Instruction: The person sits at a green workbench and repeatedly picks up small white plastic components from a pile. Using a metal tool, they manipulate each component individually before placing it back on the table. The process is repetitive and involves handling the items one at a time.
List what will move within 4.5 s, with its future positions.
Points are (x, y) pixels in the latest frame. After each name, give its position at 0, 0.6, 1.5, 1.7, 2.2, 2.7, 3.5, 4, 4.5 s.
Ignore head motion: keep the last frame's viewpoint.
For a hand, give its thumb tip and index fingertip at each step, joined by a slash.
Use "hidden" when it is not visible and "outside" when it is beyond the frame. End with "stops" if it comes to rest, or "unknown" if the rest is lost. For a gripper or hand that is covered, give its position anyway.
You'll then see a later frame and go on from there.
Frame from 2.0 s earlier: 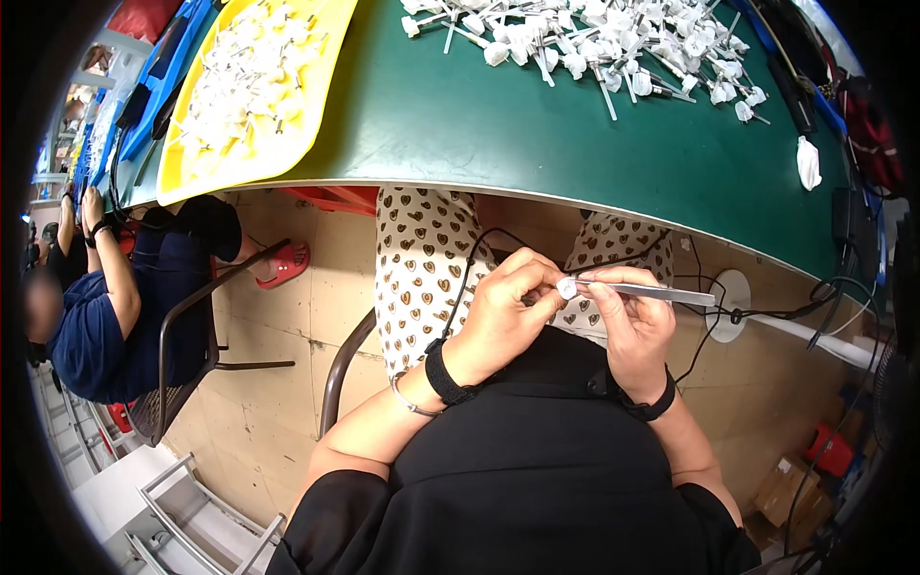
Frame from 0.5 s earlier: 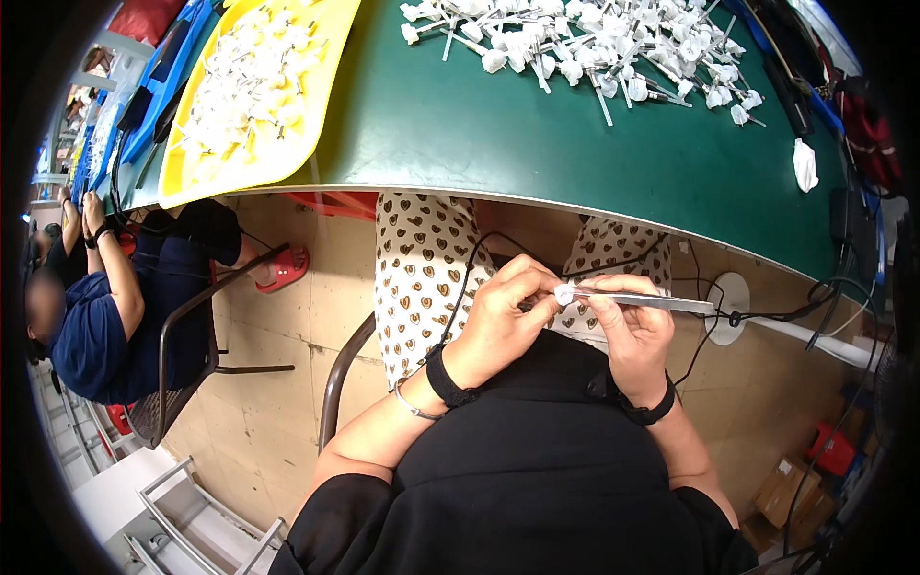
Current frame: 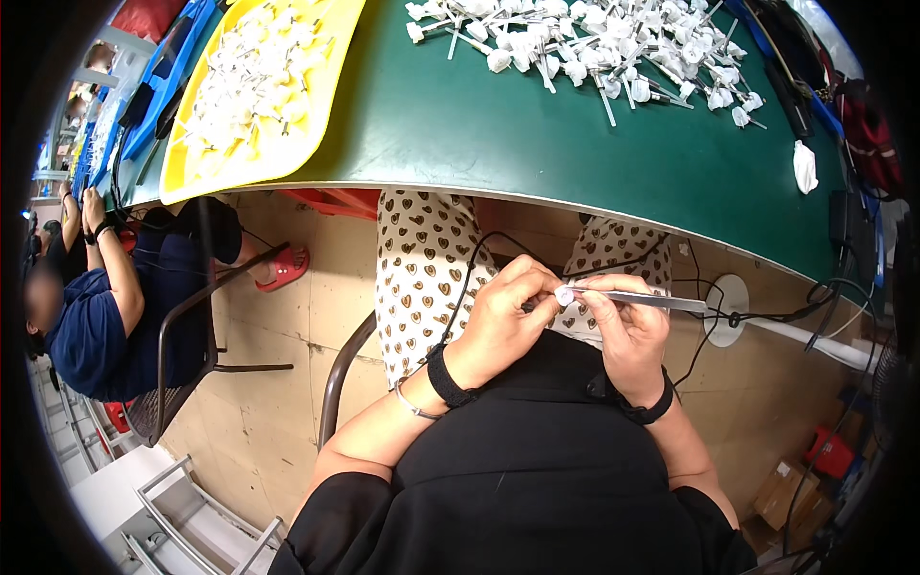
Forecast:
metal tweezers: (643, 299) (637, 302) (641, 305) (638, 306) (638, 305) (642, 298) (644, 310) (640, 303) (662, 321)
white plastic component with stem: (563, 295) (563, 298) (562, 295) (563, 296) (562, 297) (563, 298) (566, 297) (564, 301) (497, 283)
left hand: (564, 295)/(559, 292) (560, 302)/(560, 295) (555, 300)/(557, 291) (556, 299)/(557, 292) (556, 302)/(558, 294) (562, 302)/(560, 296) (563, 302)/(563, 295) (561, 302)/(562, 295) (498, 268)/(500, 257)
right hand: (586, 294)/(587, 285) (580, 299)/(580, 290) (582, 300)/(583, 287) (581, 300)/(581, 287) (578, 298)/(578, 288) (585, 295)/(584, 288) (585, 299)/(588, 291) (584, 302)/(587, 293) (603, 307)/(616, 287)

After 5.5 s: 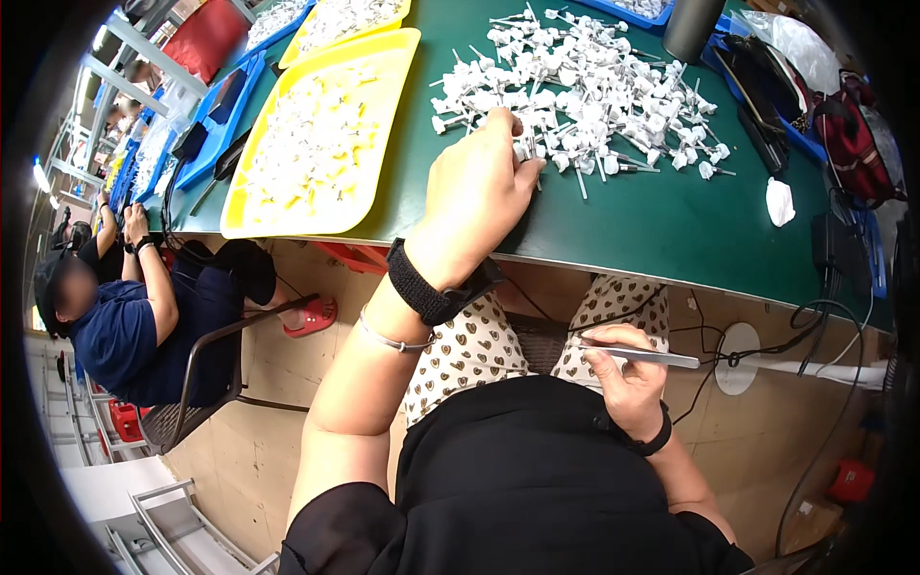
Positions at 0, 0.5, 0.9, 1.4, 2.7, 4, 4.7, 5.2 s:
metal tweezers: (640, 355) (638, 357) (641, 356) (647, 338) (619, 350) (629, 343) stops
white plastic component with stem: hidden (543, 151) (518, 140) (558, 339) stops
left hand: (534, 164)/(513, 139) (538, 168)/(542, 137) (521, 155)/(506, 137) (558, 345)/(559, 333) (553, 346)/(554, 338) (555, 345)/(554, 339) stops
right hand: (584, 351)/(595, 336) (584, 353)/(592, 338) (587, 353)/(595, 337) (606, 345)/(607, 319) (568, 343)/(571, 329) (578, 342)/(579, 331) (575, 342)/(575, 333) (584, 339)/(580, 330)

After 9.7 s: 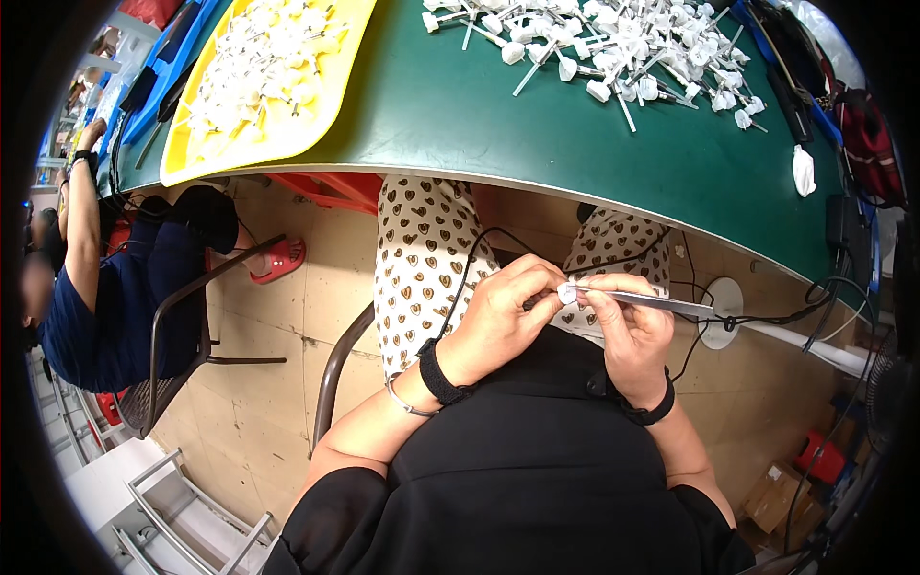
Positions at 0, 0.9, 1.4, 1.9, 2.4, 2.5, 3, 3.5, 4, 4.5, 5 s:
metal tweezers: (648, 300) (644, 307) (654, 304) (659, 308) (662, 309) (668, 309) (678, 303) (662, 305) (647, 299) stops
white plastic component with stem: (566, 292) (567, 296) (563, 290) (311, 183) hidden hidden hidden hidden hidden hidden hidden
white plastic component with stem: (548, 52) (548, 52) (548, 52) (548, 52) (548, 55) (554, 84) (571, 270) (556, 287) (558, 291) stops
left hand: (562, 297)/(561, 291) (559, 300)/(563, 292) (558, 297)/(559, 291) (337, 169)/(323, 145) (546, 76)/(538, 51) (545, 74)/(539, 55) (572, 275)/(587, 244) (557, 296)/(557, 287) stops
right hand: (591, 295)/(591, 285) (581, 298)/(581, 290) (592, 299)/(596, 283) (597, 304)/(605, 286) (604, 307)/(613, 290) (611, 304)/(619, 288) (623, 297)/(632, 281) (603, 300)/(610, 280) (586, 294)/(590, 280) stops

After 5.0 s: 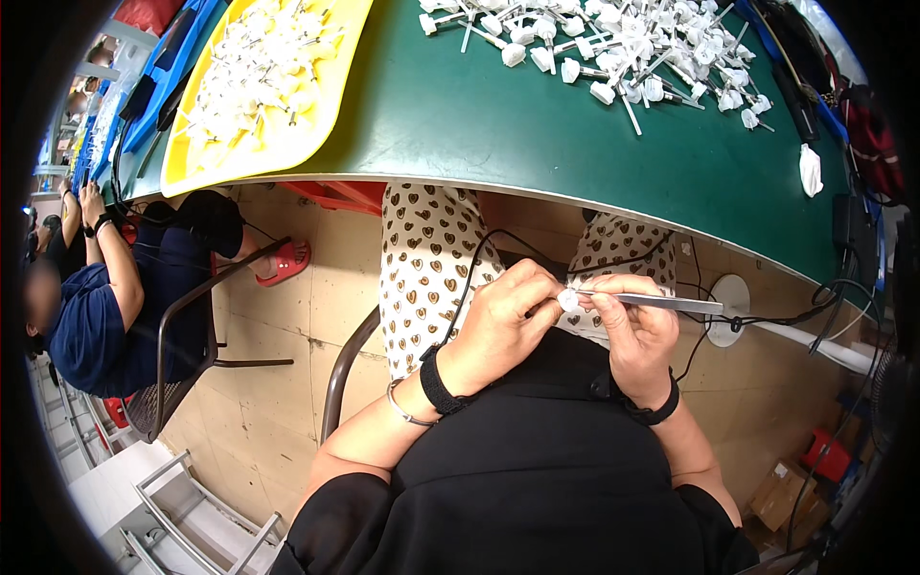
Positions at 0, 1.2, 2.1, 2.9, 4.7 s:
metal tweezers: (655, 300) (658, 307) (657, 310) (657, 303) (652, 322)

